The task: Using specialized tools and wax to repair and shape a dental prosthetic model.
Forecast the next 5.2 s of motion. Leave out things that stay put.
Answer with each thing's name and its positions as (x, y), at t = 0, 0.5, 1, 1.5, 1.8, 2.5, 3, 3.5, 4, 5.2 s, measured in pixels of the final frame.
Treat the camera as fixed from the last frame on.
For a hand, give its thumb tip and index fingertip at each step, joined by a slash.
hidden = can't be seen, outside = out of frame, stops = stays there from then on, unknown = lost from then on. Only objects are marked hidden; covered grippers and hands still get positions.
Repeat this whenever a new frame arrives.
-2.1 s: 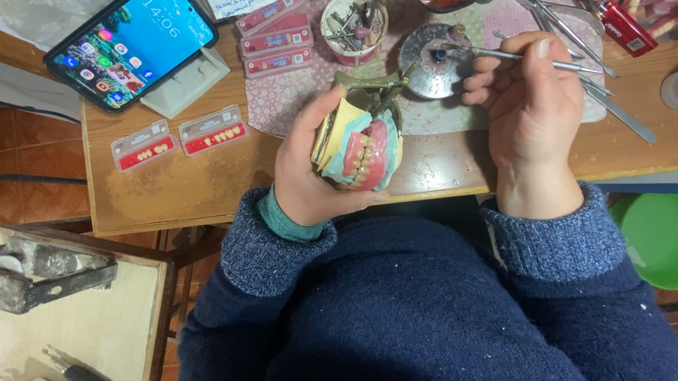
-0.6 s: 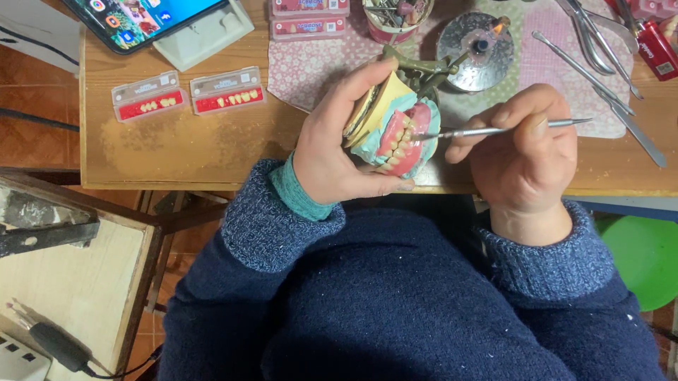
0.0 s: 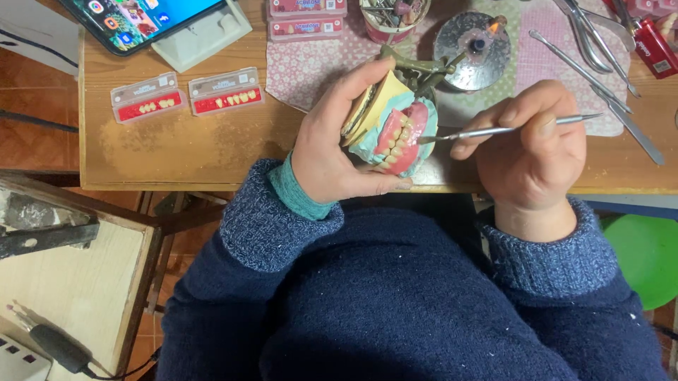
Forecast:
denture model on brass articulator: (393, 121) (392, 123) (393, 125) (393, 125) (393, 124) (395, 121) (392, 113) (395, 100) (452, 99) (380, 124)
double-ended metal wax spatula: (509, 129) (517, 124) (494, 131) (492, 137) (492, 132) (611, 23) (619, 44) (473, 131) (573, 90) (480, 107)
left hand: (406, 187)/(381, 70) (407, 188)/(383, 72) (407, 189)/(385, 73) (406, 190)/(383, 73) (405, 189)/(384, 74) (402, 175)/(380, 68) (409, 172)/(377, 58) (432, 152)/(347, 83) (423, 194)/(378, 112) (397, 157)/(369, 67)
right hand: (549, 125)/(512, 133) (554, 116)/(520, 128) (537, 114)/(504, 131) (538, 119)/(502, 135) (543, 117)/(502, 131) (639, 35)/(599, 36) (627, 47)/(599, 42) (399, 206)/(458, 143) (439, 154)/(546, 113) (397, 165)/(461, 137)

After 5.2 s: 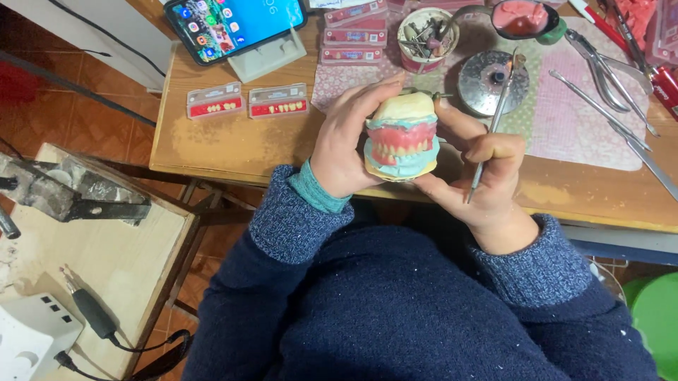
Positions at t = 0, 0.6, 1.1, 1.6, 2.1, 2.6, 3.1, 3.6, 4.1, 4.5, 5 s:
double-ended metal wax spatula: (493, 127) (503, 140) (504, 139) (503, 131) (498, 124) (499, 119) (499, 120) (500, 127) (504, 117) (512, 128) (498, 131)
left hand: (416, 168)/(397, 86) (417, 185)/(414, 87) (417, 181)/(412, 87) (414, 182)/(404, 81) (404, 164)/(398, 77) (405, 160)/(395, 82) (405, 162)/(397, 79) (413, 164)/(399, 80) (410, 184)/(402, 85) (360, 122)/(390, 83) (353, 98)/(380, 78)
right hand: (415, 175)/(474, 152) (409, 186)/(479, 167) (415, 187)/(482, 166) (421, 178)/(481, 156) (418, 170)/(475, 148) (417, 168)/(471, 144) (419, 169)/(472, 146) (418, 172)/(474, 148) (424, 177)/(483, 144) (423, 169)/(485, 151) (413, 169)/(471, 158)

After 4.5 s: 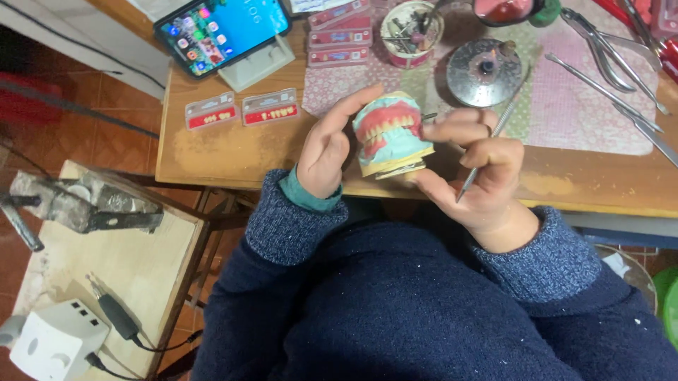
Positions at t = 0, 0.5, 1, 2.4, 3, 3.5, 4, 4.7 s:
denture model on brass articulator: (391, 134) (380, 135) (368, 134) (240, 145) (384, 120) (385, 131) (392, 147) (401, 161)
double-ended metal wax spatula: (496, 131) (482, 134) (462, 142) (434, 129) outside (616, 112) (589, 103) (599, 102)
left hand: (340, 135)/(373, 91) (335, 110)/(364, 87) (324, 81)/(346, 75) (227, 114)/(207, 95) (389, 90)/(389, 43) (400, 113)/(407, 59) (427, 116)/(422, 80) (445, 145)/(452, 120)
right hand: (410, 176)/(469, 156) (401, 176)/(455, 164) (397, 198)/(441, 169) (402, 192)/(425, 152) outside (605, 101)/(582, 76) (572, 83)/(554, 78) (593, 89)/(572, 86)

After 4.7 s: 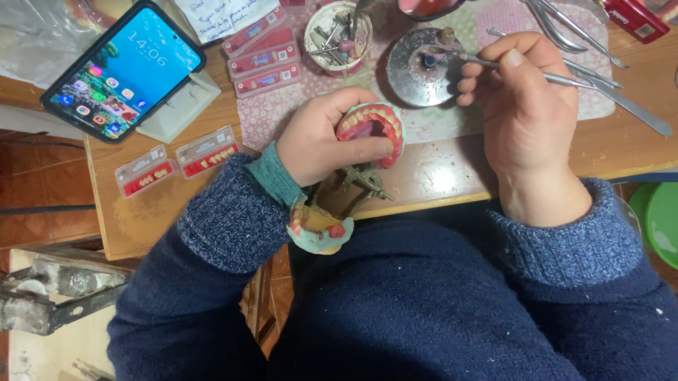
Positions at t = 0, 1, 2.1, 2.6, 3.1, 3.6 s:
double-ended metal wax spatula: (524, 71) (475, 138) (468, 133) (466, 142) (470, 189) (484, 194)
left hand: (387, 149)/(390, 121) (378, 139)/(384, 118) (378, 147)/(385, 133) (381, 153)/(389, 131) (383, 153)/(386, 133) (374, 141)/(378, 124)
right hand: (515, 60)/(496, 60) (445, 133)/(461, 138) (436, 131)/(457, 137) (432, 143)/(455, 143) (410, 164)/(445, 172) (415, 174)/(435, 175)

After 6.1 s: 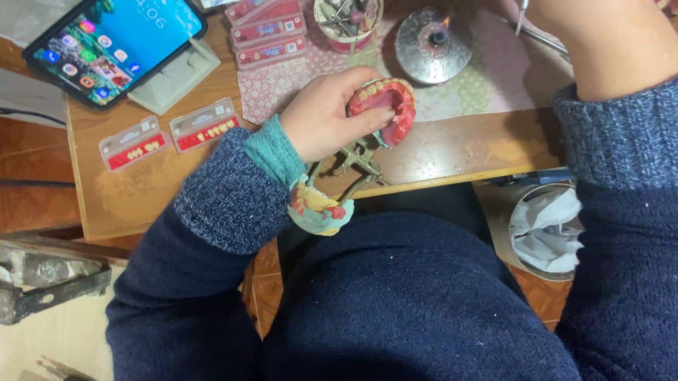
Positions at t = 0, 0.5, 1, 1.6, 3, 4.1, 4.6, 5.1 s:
denture model on brass articulator: (356, 155) (356, 156) (354, 156) (344, 165) (347, 150) (339, 168) (347, 152) (343, 146)
double-ended metal wax spatula: hidden hidden hidden (398, 120) hidden (370, 115) (464, 72) (550, 32)
left hand: (390, 117)/(386, 87) (390, 119)/(389, 91) (390, 118)/(388, 94) (385, 123)/(390, 93) (381, 114)/(381, 89) (380, 123)/(398, 86) (381, 112)/(382, 84) (374, 101)/(383, 81)

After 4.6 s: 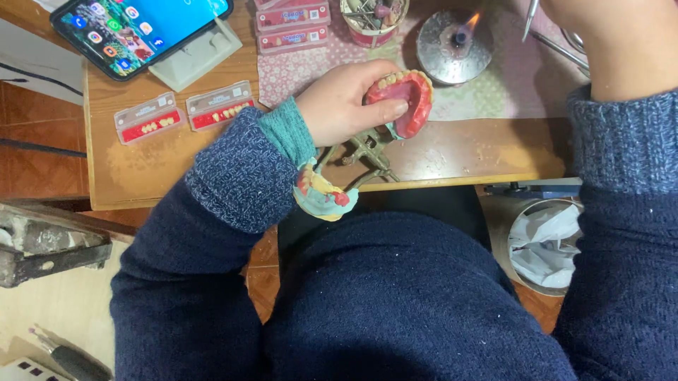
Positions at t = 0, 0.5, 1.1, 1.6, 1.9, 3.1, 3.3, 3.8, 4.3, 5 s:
denture model on brass articulator: (366, 146) (362, 140) (354, 102) (375, 95) (383, 87) (404, 91) stops
double-ended metal wax spatula: (491, 74) (578, 42) (490, 196) (677, 232) (652, 197) (562, 67) (560, 66) (543, 59) stops
left hand: (404, 108)/(406, 81) (398, 97)/(408, 78) (367, 48)/(373, 16) (384, 40)/(385, 9) (381, 37)/(373, 1) (401, 75)/(386, 23) (406, 86)/(395, 32) (341, 106)/(330, 57) (137, 144)/(128, 136) (132, 165)/(123, 153)

